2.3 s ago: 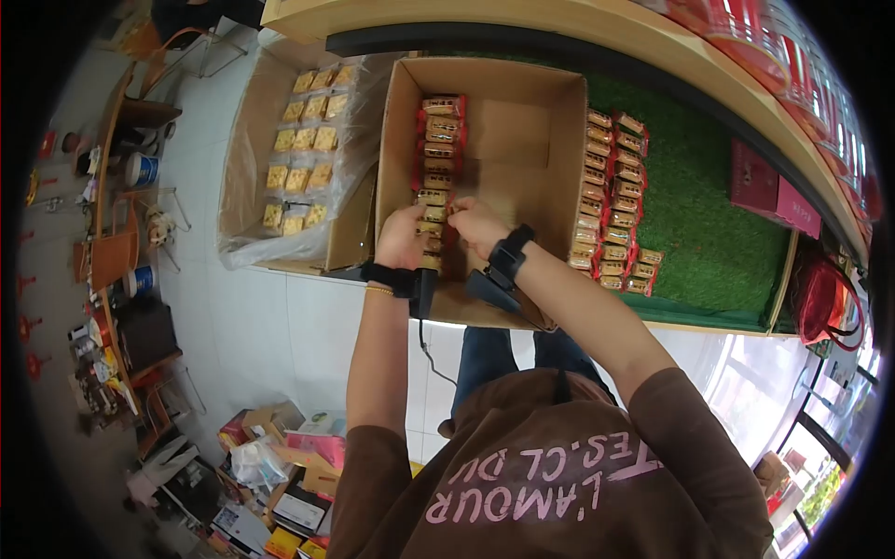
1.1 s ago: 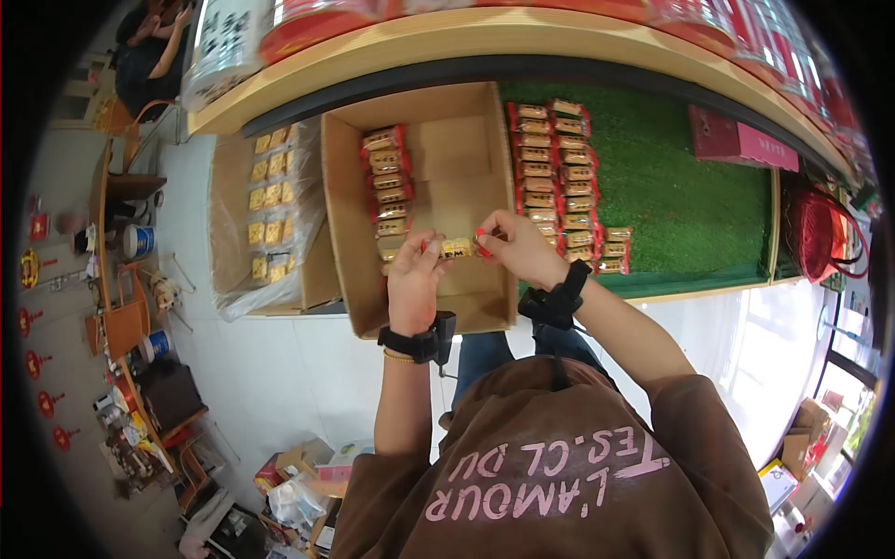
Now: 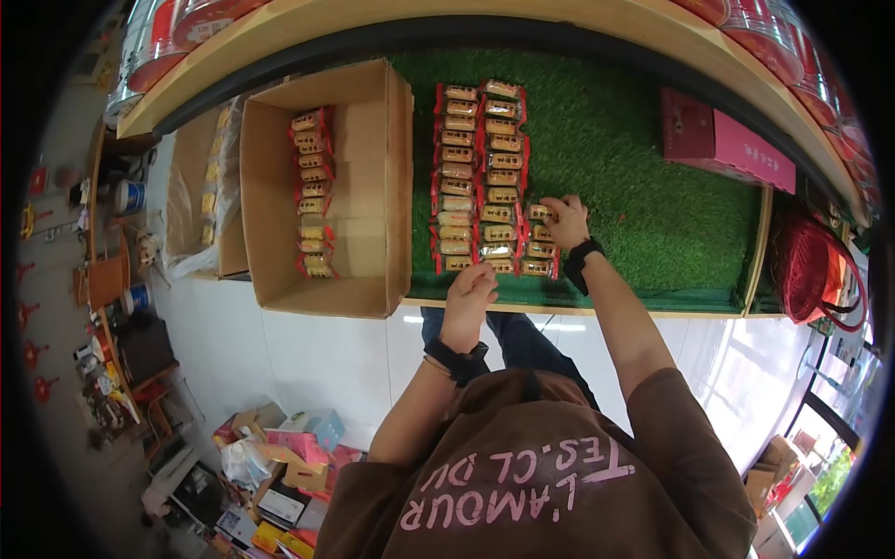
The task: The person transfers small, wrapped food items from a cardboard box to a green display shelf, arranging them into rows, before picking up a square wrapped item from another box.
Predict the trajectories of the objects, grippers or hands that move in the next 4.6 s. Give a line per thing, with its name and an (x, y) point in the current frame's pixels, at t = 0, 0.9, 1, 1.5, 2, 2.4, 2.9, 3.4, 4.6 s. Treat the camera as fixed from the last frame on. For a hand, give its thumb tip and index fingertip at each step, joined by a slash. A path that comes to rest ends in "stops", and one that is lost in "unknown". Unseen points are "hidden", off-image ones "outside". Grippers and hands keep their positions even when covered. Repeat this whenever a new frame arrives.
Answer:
red-edged wrapped pastry: (312, 246) (314, 237) (314, 237) (315, 234) (302, 236) (386, 242) (540, 191) stops
red-edged wrapped pastry: (315, 260) (315, 260) (315, 260) (315, 260) (315, 260) (315, 260) (315, 260) (315, 260) (311, 227)
left hand: (490, 275)/(493, 268) (276, 244)/(289, 236) (276, 228)/(293, 225) (292, 219)/(305, 225) (279, 224)/(290, 221) (370, 230)/(377, 222) (496, 224)/(502, 217) (466, 237)/(476, 233) (294, 215)/(305, 217)
right hand: (548, 221)/(546, 201) (338, 242)/(344, 215) (291, 242)/(300, 224) (325, 236)/(325, 227) (310, 230)/(308, 227) (390, 258)/(375, 228) (554, 202)/(551, 181) (549, 203)/(542, 184) (320, 249)/(324, 237)

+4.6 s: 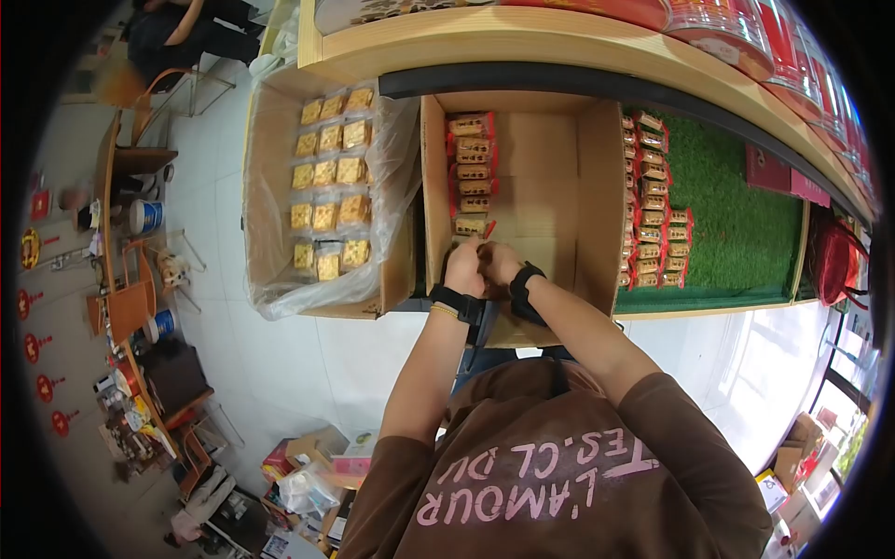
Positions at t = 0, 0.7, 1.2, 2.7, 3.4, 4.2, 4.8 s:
red-edged wrapped pastry: (480, 247) (568, 257) (683, 240) (682, 201) stops
red-edged wrapped pastry: (478, 286) (478, 286) (478, 286) (478, 286) (479, 266) (648, 257) (705, 191)
left hand: (475, 235)/(481, 236) (559, 243)/(558, 235) (691, 247)/(684, 228) (471, 256)/(482, 250) (465, 249)/(478, 250) (626, 259)/(622, 248) (696, 232)/(692, 226)
right hand: (479, 271)/(479, 257) (597, 290)/(597, 275) (702, 256)/(705, 235) (561, 268)/(550, 256) (479, 276)/(479, 267) (661, 269)/(663, 247) (707, 199)/(706, 184)

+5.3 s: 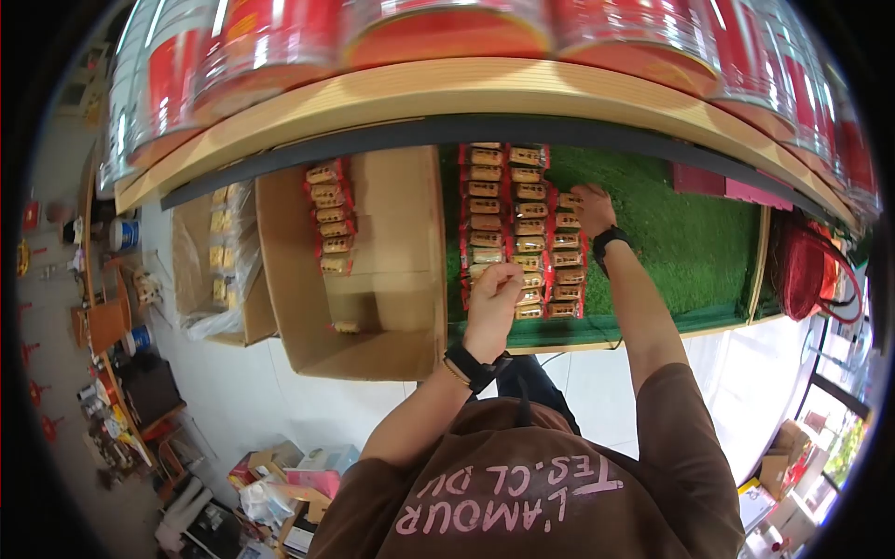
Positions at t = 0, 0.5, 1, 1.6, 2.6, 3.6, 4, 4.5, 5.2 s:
red-edged wrapped pastry: (347, 327) (347, 327) (345, 318) (343, 306) (572, 192) (564, 183) stops
red-edged wrapped pastry: (336, 263) (336, 263) (336, 263) (336, 263) (336, 263) (336, 263) (336, 263) (338, 263) (321, 282)
left hand: (519, 278)/(523, 272) (340, 305)/(343, 290) (341, 288)/(353, 292) (332, 291)/(343, 290) (575, 207)/(566, 191) (555, 222)/(551, 208) (320, 269)/(328, 256) (325, 264)/(340, 267) (303, 276)/(312, 272)
right hand: (579, 208)/(576, 189) (401, 298)/(398, 282) (357, 329)/(357, 323) (348, 313)/(359, 305) (593, 194)/(594, 181) (569, 185)/(569, 174) (339, 276)/(339, 255) (352, 270)/(355, 264) (346, 276)/(350, 278)

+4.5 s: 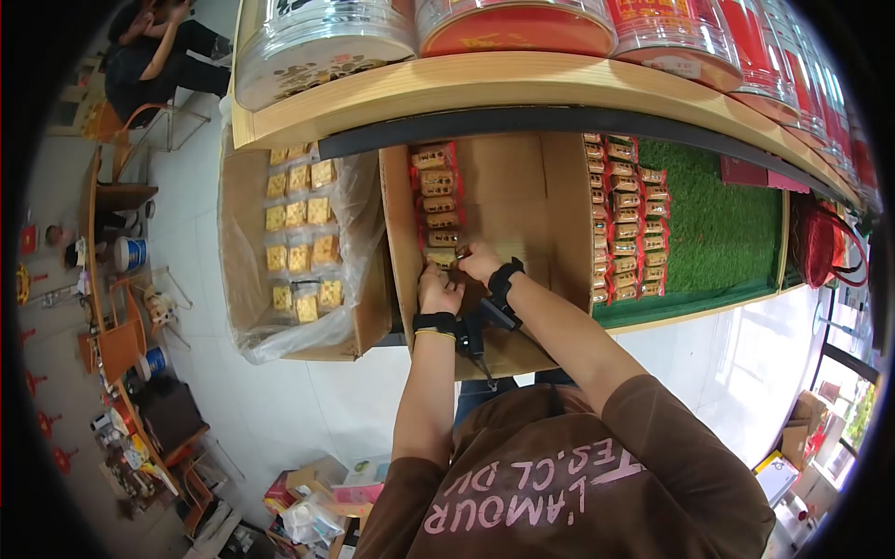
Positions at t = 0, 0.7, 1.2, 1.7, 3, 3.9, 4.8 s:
red-edged wrapped pastry: (442, 257) (495, 270) (683, 226) hidden (650, 161) stops
red-edged wrapped pastry: (442, 239) (442, 239) (442, 239) (442, 239) (445, 239) (537, 257) hidden
left hand: (429, 258)/(441, 261) (475, 263)/(479, 259) (686, 228)/(673, 217) (667, 186)/(658, 165) (431, 244)/(433, 247) (519, 268)/(519, 262) (668, 174)/(660, 166)
right hand: (458, 264)/(456, 257) (519, 262)/(521, 264) (693, 221)/(685, 214) (666, 162)/(664, 153) (463, 241)/(466, 225) (562, 245)/(552, 235) (682, 159)/(682, 152)

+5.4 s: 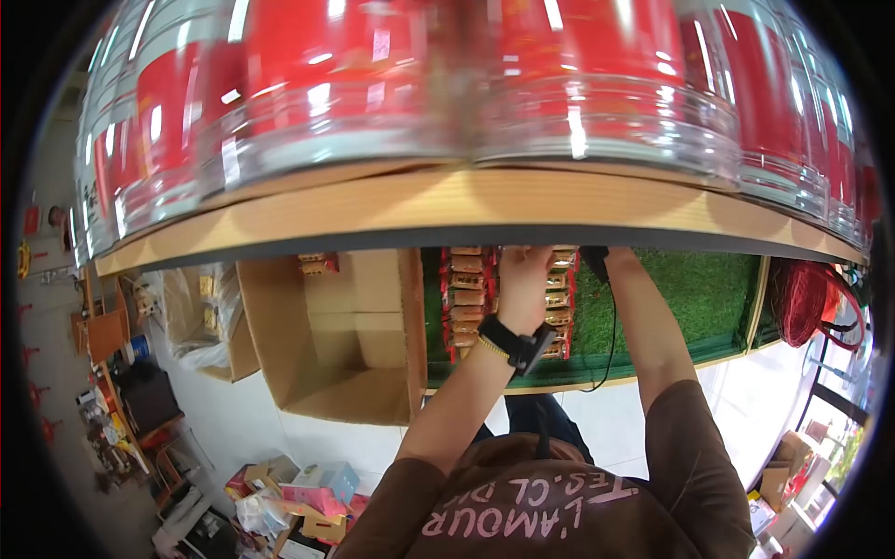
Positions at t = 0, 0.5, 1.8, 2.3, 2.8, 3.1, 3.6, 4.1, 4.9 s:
red-edged wrapped pastry: (313, 267) (313, 267) (318, 300) (476, 375) (596, 351) (585, 348) stops
red-edged wrapped pastry: (329, 257) (329, 257) (329, 257) (329, 257) (329, 257) (329, 257) (329, 257) (344, 259) (345, 307)
left hand: (545, 246)/(546, 232) (283, 325)/(289, 291) (304, 297)/(312, 293) (467, 380)/(462, 364) (577, 377)/(573, 364) (573, 377)/(569, 368) (534, 388)/(539, 368) (309, 283)/(321, 279) (290, 326)/(307, 311)
right hand: (580, 193)/(580, 182) (332, 312)/(329, 285) (324, 307)/(319, 286) (490, 389)/(485, 364) (605, 358)/(604, 344) (592, 350)/(591, 340) (549, 350)/(547, 336) (318, 274)/(326, 251) (328, 312)/(326, 293)

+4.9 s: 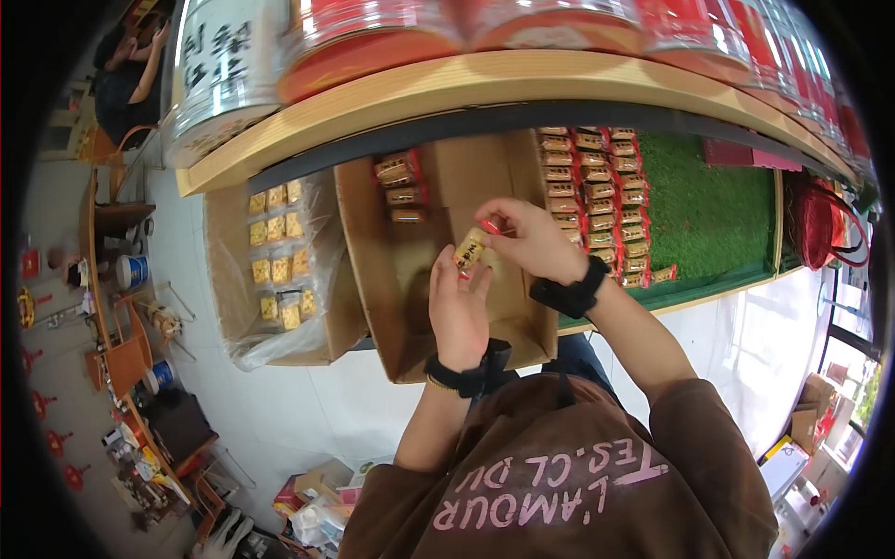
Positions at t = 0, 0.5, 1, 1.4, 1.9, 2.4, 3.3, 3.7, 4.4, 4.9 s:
red-edged wrapped pastry: (471, 249) (658, 263) (656, 258) (661, 259) (662, 261) (662, 261) (662, 261) (662, 261) (662, 261) hidden
red-edged wrapped pastry: (407, 215) (407, 215) (407, 215) (407, 215) (407, 215) (404, 215) (592, 267) (678, 254) (664, 245) (693, 249)
left hand: (444, 260)/(454, 246) (672, 268)/(658, 258) (676, 257)/(662, 254) (680, 272)/(676, 270) (414, 253)/(428, 241) (389, 227)/(401, 219) (569, 275)/(568, 270) (667, 258)/(664, 253) (663, 258)/(654, 248) (621, 255)/(617, 230)
right hand: (487, 239)/(481, 221) (681, 263)/(681, 247) (672, 258)/(674, 245) (676, 258)/(680, 244) (501, 272)/(487, 252) (427, 227)/(419, 214) (612, 255)/(602, 244) (689, 250)/(685, 240) (670, 239)/(670, 230) (646, 247)/(635, 233)

